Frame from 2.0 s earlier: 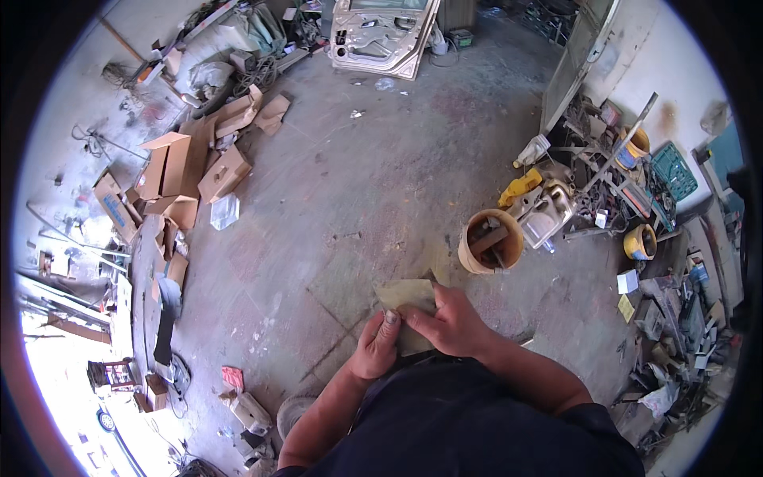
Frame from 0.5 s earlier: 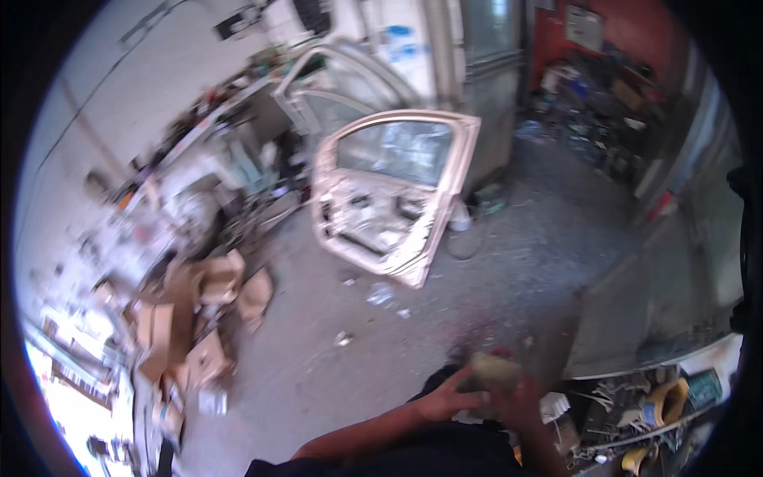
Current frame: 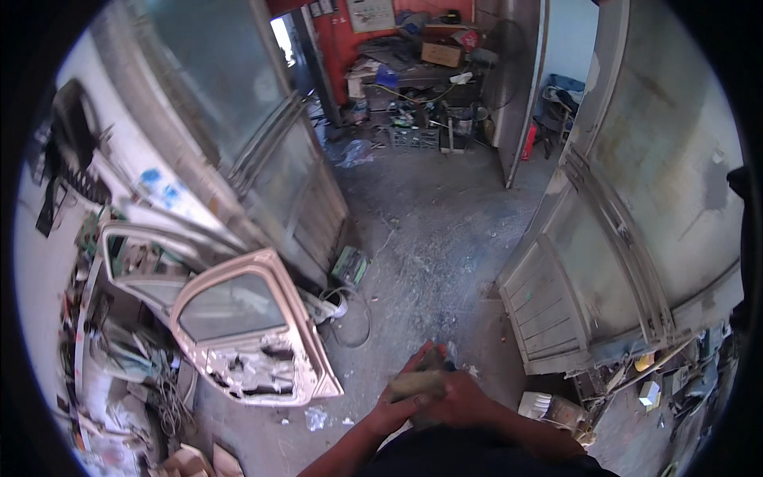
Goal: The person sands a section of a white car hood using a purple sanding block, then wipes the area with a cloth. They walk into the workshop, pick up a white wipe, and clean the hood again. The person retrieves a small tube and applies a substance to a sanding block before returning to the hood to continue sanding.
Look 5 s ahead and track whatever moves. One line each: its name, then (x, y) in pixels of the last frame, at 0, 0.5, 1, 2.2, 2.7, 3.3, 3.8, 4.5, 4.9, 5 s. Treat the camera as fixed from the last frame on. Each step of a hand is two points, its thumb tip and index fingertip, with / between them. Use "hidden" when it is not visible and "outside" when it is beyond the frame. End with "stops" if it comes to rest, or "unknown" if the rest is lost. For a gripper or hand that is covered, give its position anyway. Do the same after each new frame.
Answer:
narrow yellowish putty spreader: (429, 363) (402, 183) (381, 116) (316, 72) (285, 82) (267, 78) (268, 70) (284, 59) (292, 54) (293, 53)
wide yellowish putty spreader: (416, 385) (395, 196) (393, 102) (332, 78) (298, 86) (271, 83) (268, 76) (281, 61) (292, 56) (291, 55)
left hand: (426, 400)/(426, 347) (405, 187)/(401, 183) (386, 112)/(390, 118) (319, 67)/(314, 73) (286, 78)/(285, 84) (266, 74)/(268, 83) (268, 67)/(270, 72) (279, 56)/(281, 60) (290, 54)/(295, 56) (291, 52)/(298, 54)
right hand: (419, 394)/(421, 371) (404, 197)/(399, 199) (391, 103)/(390, 107) (330, 80)/(330, 82) (296, 86)/(295, 90) (273, 82)/(272, 83) (271, 75)/(271, 75) (280, 61)/(281, 61) (291, 56)/(293, 56) (290, 55)/(292, 56)

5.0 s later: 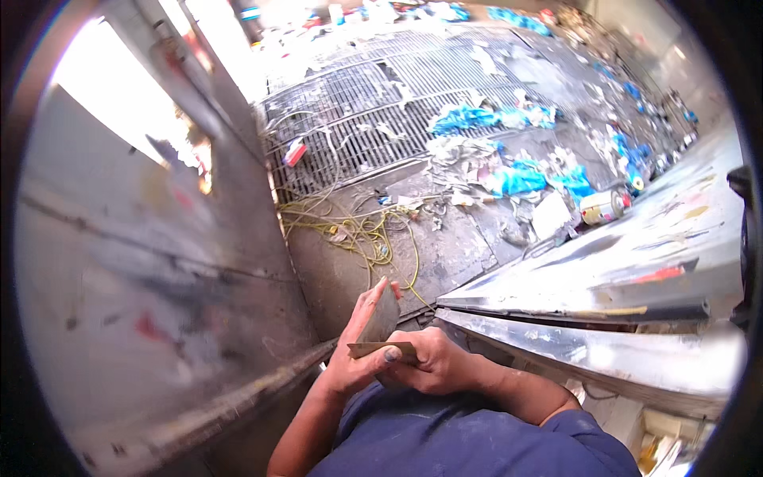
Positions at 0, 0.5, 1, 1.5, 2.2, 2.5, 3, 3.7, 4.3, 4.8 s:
narrow yellowish putty spreader: (381, 320) (406, 217) (423, 140) (417, 132) (364, 104) (345, 101) (376, 63) (455, 17) (513, 15) (562, 39)
wide yellowish putty spreader: (381, 352) (383, 210) (392, 153) (386, 123) (404, 107) (383, 101) (409, 71) (467, 22) (509, 15) (560, 36)
left hand: (404, 359)/(385, 281) (390, 218)/(398, 188) (405, 142)/(427, 144) (393, 128)/(425, 134) (356, 104)/(380, 105) (340, 102)/(358, 102) (373, 60)/(375, 64) (456, 9)/(466, 27) (508, 10)/(514, 20) (556, 37)/(559, 43)
right hand: (387, 360)/(385, 344) (385, 222)/(387, 207) (386, 167)/(393, 156) (378, 134)/(387, 119) (395, 107)/(407, 108) (375, 104)/(386, 103) (409, 65)/(407, 67) (469, 20)/(469, 23) (508, 13)/(512, 17) (560, 32)/(559, 37)

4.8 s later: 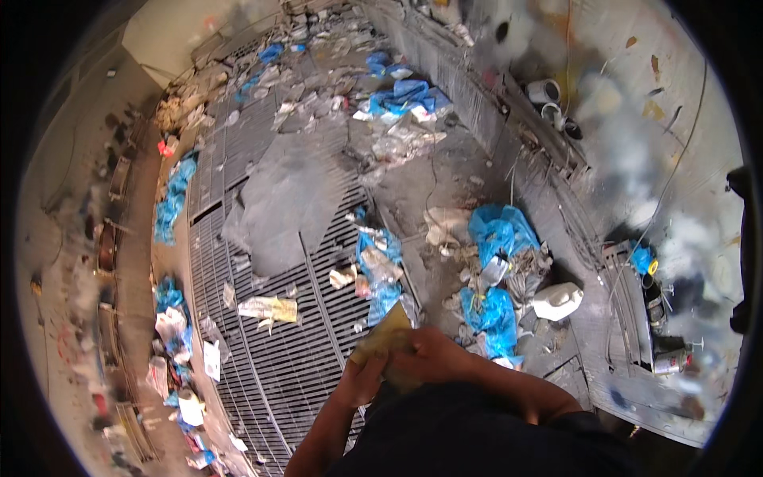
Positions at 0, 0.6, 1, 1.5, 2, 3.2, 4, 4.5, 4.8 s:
narrow yellowish putty spreader: (384, 328) (415, 178) (406, 86) (438, 63) hidden hidden hidden hidden outside
wide yellowish putty spreader: (395, 352) (415, 191) (401, 100) (437, 73) (487, 149) (333, 237) (374, 361) outside outside
small white and yellow tube: hidden hidden hidden hidden hidden (485, 119) (571, 314) (574, 324) (566, 362)
left hand: (384, 351)/(393, 337) (411, 187)/(419, 195) (397, 85)/(407, 87) (415, 61)/(417, 60) (455, 51)/(457, 48) (479, 119)/(489, 117) (569, 313)/(572, 308) (568, 325)/(574, 321) (568, 365)/(568, 359)
right hand: (389, 355)/(385, 343) (408, 183)/(410, 194) (398, 97)/(401, 103) (435, 69)/(433, 76) (473, 143)/(476, 156) (340, 239)/(334, 239) (381, 367)/(375, 360) outside outside

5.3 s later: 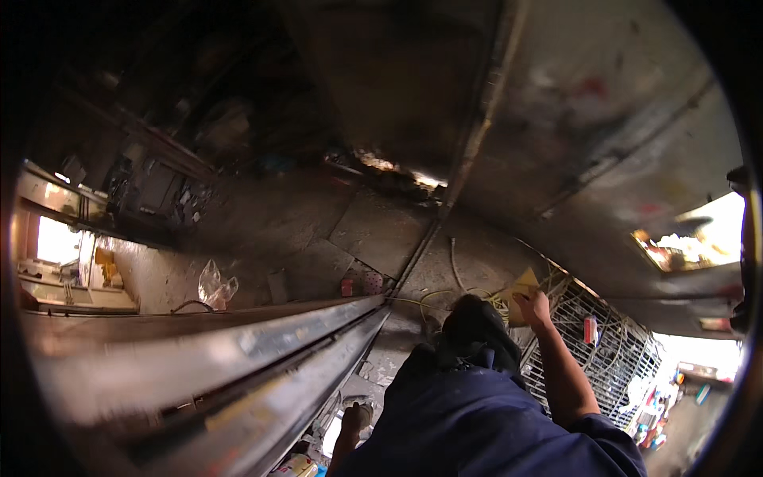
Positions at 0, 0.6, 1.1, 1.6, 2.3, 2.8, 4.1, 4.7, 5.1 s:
narrow yellowish putty spreader: hidden hidden hidden hidden (135, 231) (110, 279) (87, 259) (83, 243) (84, 226)
wide yellowish putty spreader: (520, 297) (364, 175) (335, 146) (288, 137) (140, 226) (113, 275) (87, 254) (84, 239) (85, 224)
small white and yellow tube: (364, 409) hidden hidden (298, 300) (134, 287) (95, 281) (84, 258) (81, 240) (82, 227)
left hand: (366, 406)/(362, 408) (407, 372)/(414, 379) (380, 307)/(390, 313) (286, 301)/(293, 305) (129, 290)/(133, 296) (91, 284)/(95, 292) (81, 255)/(79, 252) (79, 239)/(79, 237) (80, 227)/(78, 224)
right hand: (514, 296)/(521, 291) (360, 183)/(370, 178) (332, 154)/(339, 146) (282, 142)/(291, 137) (137, 230)/(141, 227) (109, 279)/(114, 282) (88, 254)/(88, 259) (83, 238)/(84, 241) (85, 222)/(85, 225)

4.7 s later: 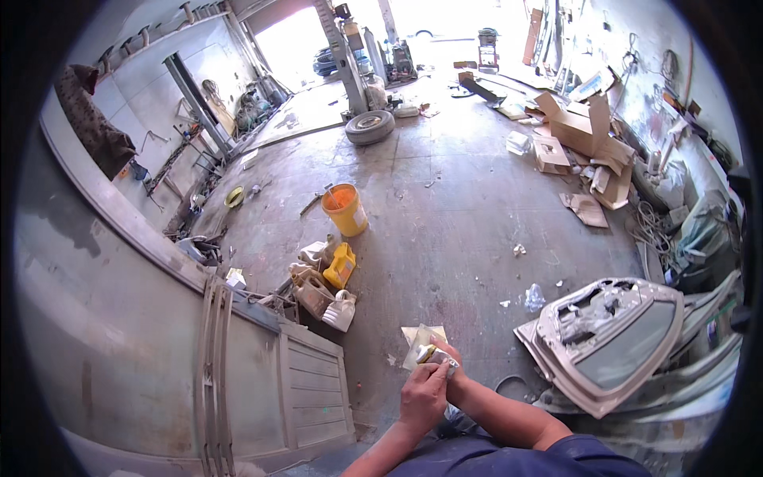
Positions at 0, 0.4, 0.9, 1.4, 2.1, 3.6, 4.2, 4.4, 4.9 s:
narrow yellowish putty spreader: (411, 335) (443, 254) (402, 188) (376, 150) hidden (320, 85) (322, 88) (316, 83) (317, 75)
wide yellowish putty spreader: (429, 339) (456, 261) (424, 170) (383, 146) (368, 117) (323, 83) (322, 90) (316, 84) (319, 74)
small white and yellow tube: (433, 357) (447, 269) (413, 183) (373, 159) (363, 132) (308, 93) (297, 84) stops
left hand: (444, 379)/(446, 361) (458, 287)/(457, 263) (413, 183)/(409, 170) (369, 152)/(369, 151) (366, 129)/(365, 131) (305, 93)/(304, 94) (295, 83)/(295, 84) stops
right hand: (434, 337)/(423, 344) (460, 259)/(451, 266) (423, 171)/(418, 180) (381, 148)/(382, 153) (367, 121)/(368, 121) (322, 85)/(323, 86) (321, 89)/(323, 90) (316, 83)/(317, 84) (318, 74)/(319, 75)

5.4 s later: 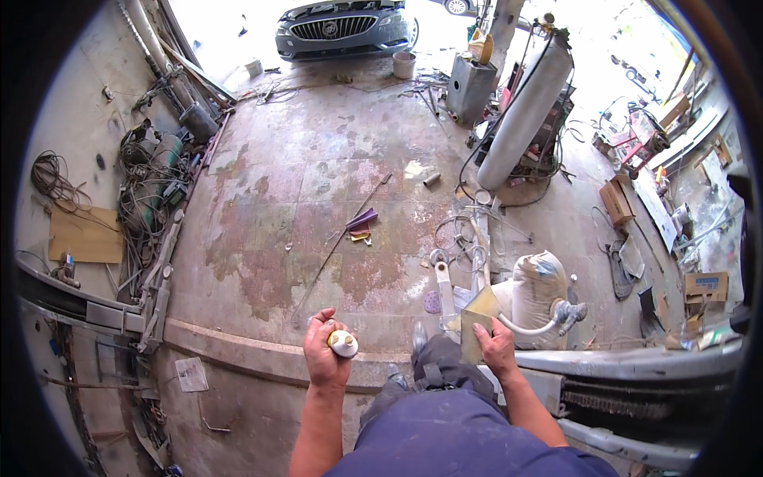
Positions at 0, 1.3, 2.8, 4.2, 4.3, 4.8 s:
narrow yellowish putty spreader: hidden hidden (398, 14) outside stops
wide yellowish putty spreader: (478, 330) (401, 59) (399, 17) outside outside outside
small white and yellow tube: (342, 343) (395, 45) (372, 8) outside outside outside
left hand: (330, 323)/(330, 310) (392, 41)/(395, 38) (370, 6)/(370, 8) outside outside outside
right hand: (476, 327)/(474, 323) (393, 58)/(396, 60) (397, 14)/(397, 18) outside outside outside

